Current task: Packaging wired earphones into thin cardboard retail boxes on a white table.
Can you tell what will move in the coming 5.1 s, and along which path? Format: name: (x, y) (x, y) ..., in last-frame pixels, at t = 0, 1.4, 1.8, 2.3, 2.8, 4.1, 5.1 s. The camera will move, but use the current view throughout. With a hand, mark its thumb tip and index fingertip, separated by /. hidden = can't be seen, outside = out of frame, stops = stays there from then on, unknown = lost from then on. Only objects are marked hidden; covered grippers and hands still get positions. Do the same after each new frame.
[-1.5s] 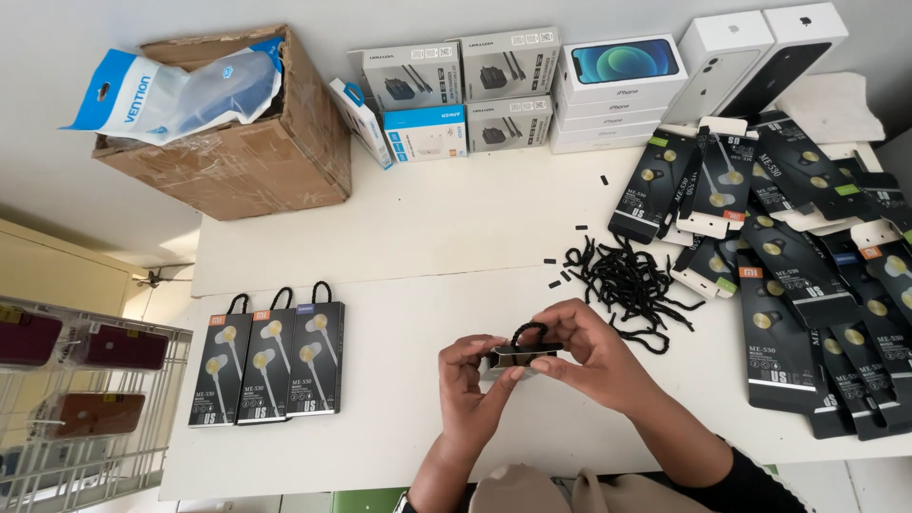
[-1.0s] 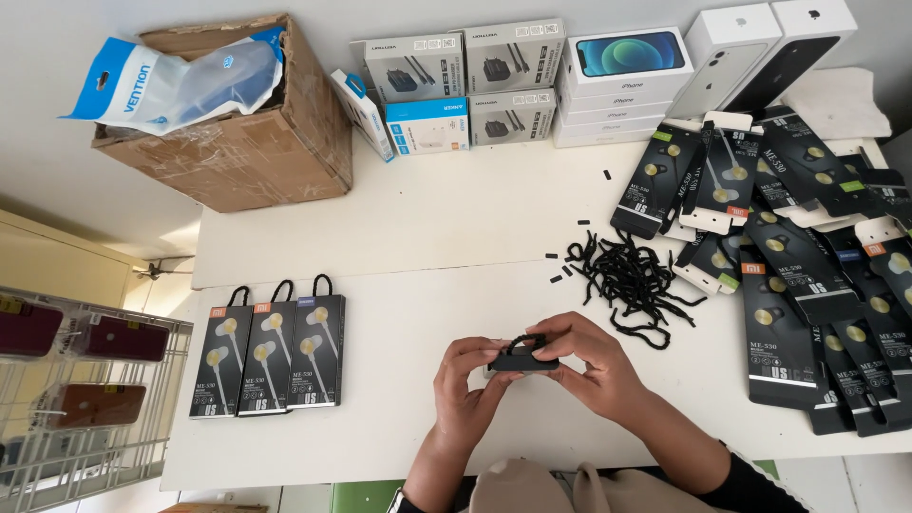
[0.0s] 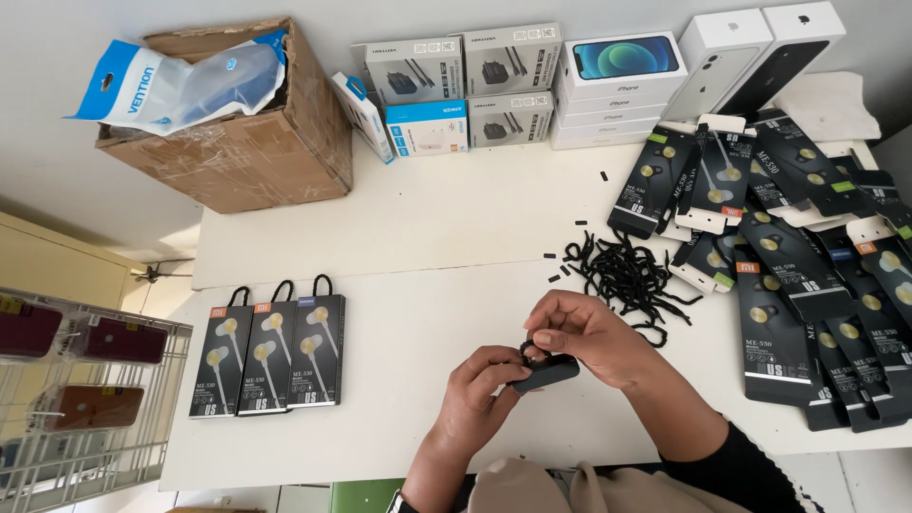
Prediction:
black earphone box with green label and cord handle: (542, 375) (528, 359) (534, 360) (533, 359) (520, 348) (522, 358) (523, 355)
left hand: (516, 377)/(524, 372) (527, 369)/(511, 351) (531, 371)/(516, 353) (528, 372)/(516, 357) (519, 359)/(487, 355) (496, 368)/(500, 360) (500, 358)/(499, 355)
right hand: (536, 336)/(534, 332) (559, 348)/(543, 333) (542, 327)/(549, 316) (536, 327)/(542, 310) (553, 355)/(544, 338) (552, 364)/(543, 359) (545, 359)/(544, 351)

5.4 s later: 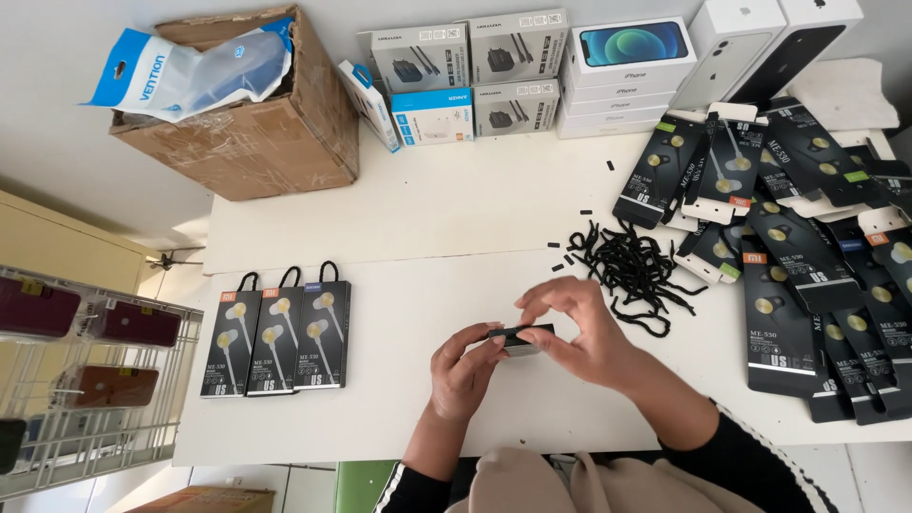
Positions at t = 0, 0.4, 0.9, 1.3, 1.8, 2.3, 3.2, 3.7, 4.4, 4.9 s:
black earphone box with green label and cord handle: (520, 342) (520, 341) (522, 337) (524, 335) (523, 335) (520, 335) (520, 335) (516, 347) (531, 336) (552, 350)
left hand: (505, 348)/(504, 338) (504, 347)/(502, 336) (504, 346)/(499, 331) (507, 348)/(505, 319) (503, 345)/(510, 319) (508, 346)/(502, 317) (507, 346)/(504, 320) (491, 340)/(476, 317) (553, 363)/(501, 285) (556, 365)/(545, 300)
right hand: (523, 334)/(543, 300) (524, 324)/(534, 291) (536, 325)/(531, 311) (528, 321)/(521, 310) (530, 317)/(521, 313) (529, 321)/(524, 308) (520, 325)/(530, 310) (542, 340)/(528, 300) (536, 356)/(554, 285) (575, 256)/(592, 245)

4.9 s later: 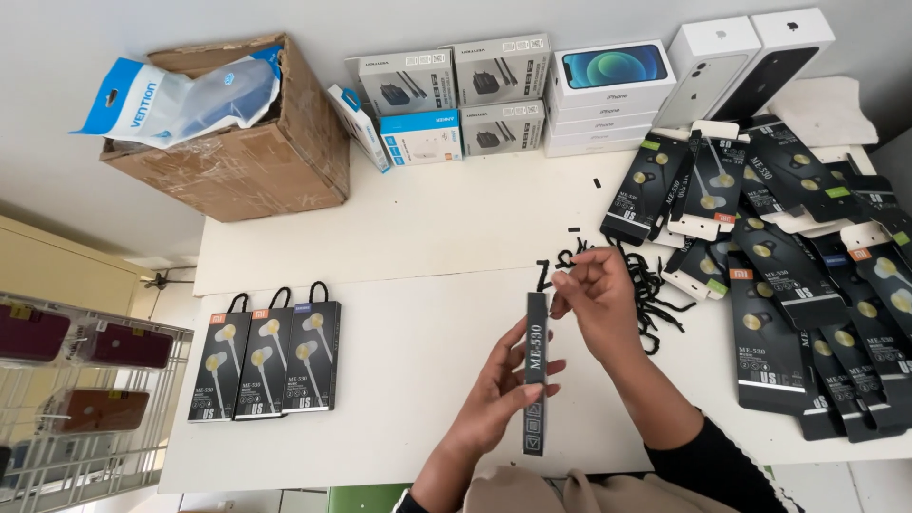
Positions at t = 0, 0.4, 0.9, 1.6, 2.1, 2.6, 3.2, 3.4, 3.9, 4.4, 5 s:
black earphone box with green label and cord handle: (536, 370) (512, 323) (517, 346) (507, 338) (505, 338) (492, 328) (471, 303) (470, 305) (519, 337) (501, 395) (508, 400)
left hand: (539, 386)/(529, 319) (479, 329)/(462, 290) (531, 370)/(496, 304) (510, 357)/(482, 310) (512, 352)/(478, 312) (520, 350)/(453, 300) (462, 330)/(429, 299) (465, 330)/(435, 298) (513, 369)/(483, 318) (459, 318)/(453, 295) (459, 322)/(459, 300)
right hand: (558, 275)/(574, 264) (542, 322)/(541, 294) (544, 307)/(562, 290) (530, 316)/(533, 326) (523, 318)/(541, 314) (513, 335)/(526, 299) (496, 373)/(505, 300) (497, 373)/(505, 309) (536, 317)/(548, 267) (510, 377)/(501, 332) (512, 375)/(499, 327)

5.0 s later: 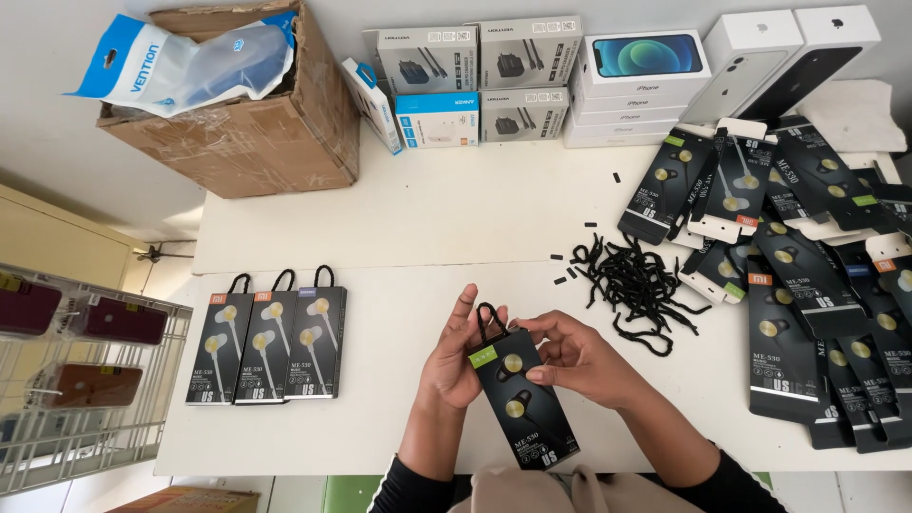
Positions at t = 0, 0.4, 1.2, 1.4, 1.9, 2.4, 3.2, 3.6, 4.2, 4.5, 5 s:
black earphone box with green label and cord handle: (523, 399) (523, 398) (518, 330) (503, 331) (489, 337) (504, 318) (274, 344) (231, 337) (239, 334) (217, 334) (214, 336)
left hand: (474, 317)/(474, 293) (473, 309)/(471, 283) (532, 355)/(508, 303) (489, 331)/(487, 313) (483, 340)/(460, 309) (504, 360)/(473, 318) (269, 398)/(236, 374) (221, 379)/(193, 354) (228, 373)/(208, 354) (240, 367)/(202, 350) (486, 359)/(486, 332)
right hand: (529, 374)/(517, 324) (531, 373)/(520, 323) (533, 330)/(537, 291) (517, 348)/(514, 319) (507, 333)/(506, 318) (530, 295)/(535, 278) (278, 308)/(285, 293) (227, 299)/(233, 287) (237, 297)/(242, 288) (228, 303)/(228, 282) (491, 348)/(490, 342)

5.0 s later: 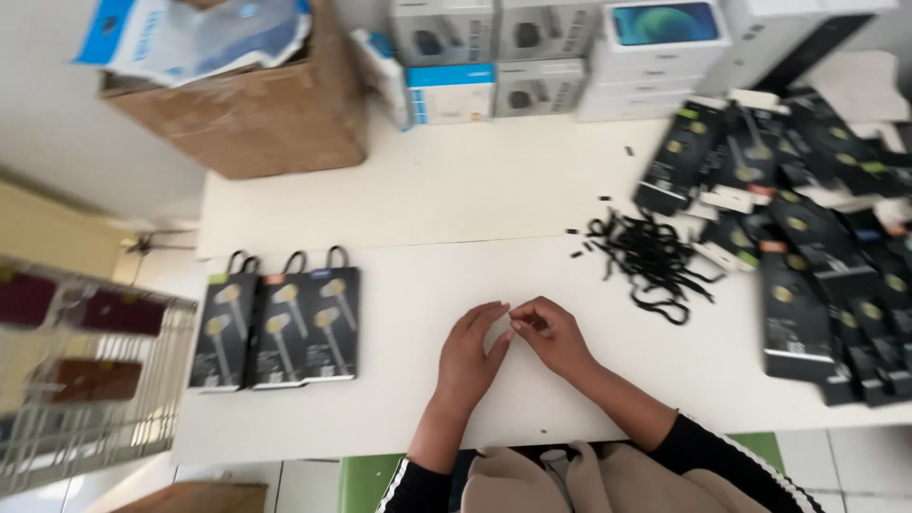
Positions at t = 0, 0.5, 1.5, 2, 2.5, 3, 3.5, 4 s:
flat black earphone carton with green label: (821, 242) (821, 242) (823, 240) (781, 292) (557, 307) (511, 297) stops
left hand: (510, 333)/(508, 306) (571, 338)/(577, 320) (817, 236)/(805, 211) (779, 303)/(765, 260) (546, 324)/(529, 287) (538, 341)/(517, 305) (543, 338)/(514, 303) (566, 361)/(515, 295)
right hand: (512, 323)/(510, 316) (579, 330)/(573, 332) (854, 250)/(868, 231) (812, 305)/(830, 264) (577, 320)/(593, 268) (530, 313)/(529, 297) (528, 263)/(525, 249) (531, 281)/(531, 270)

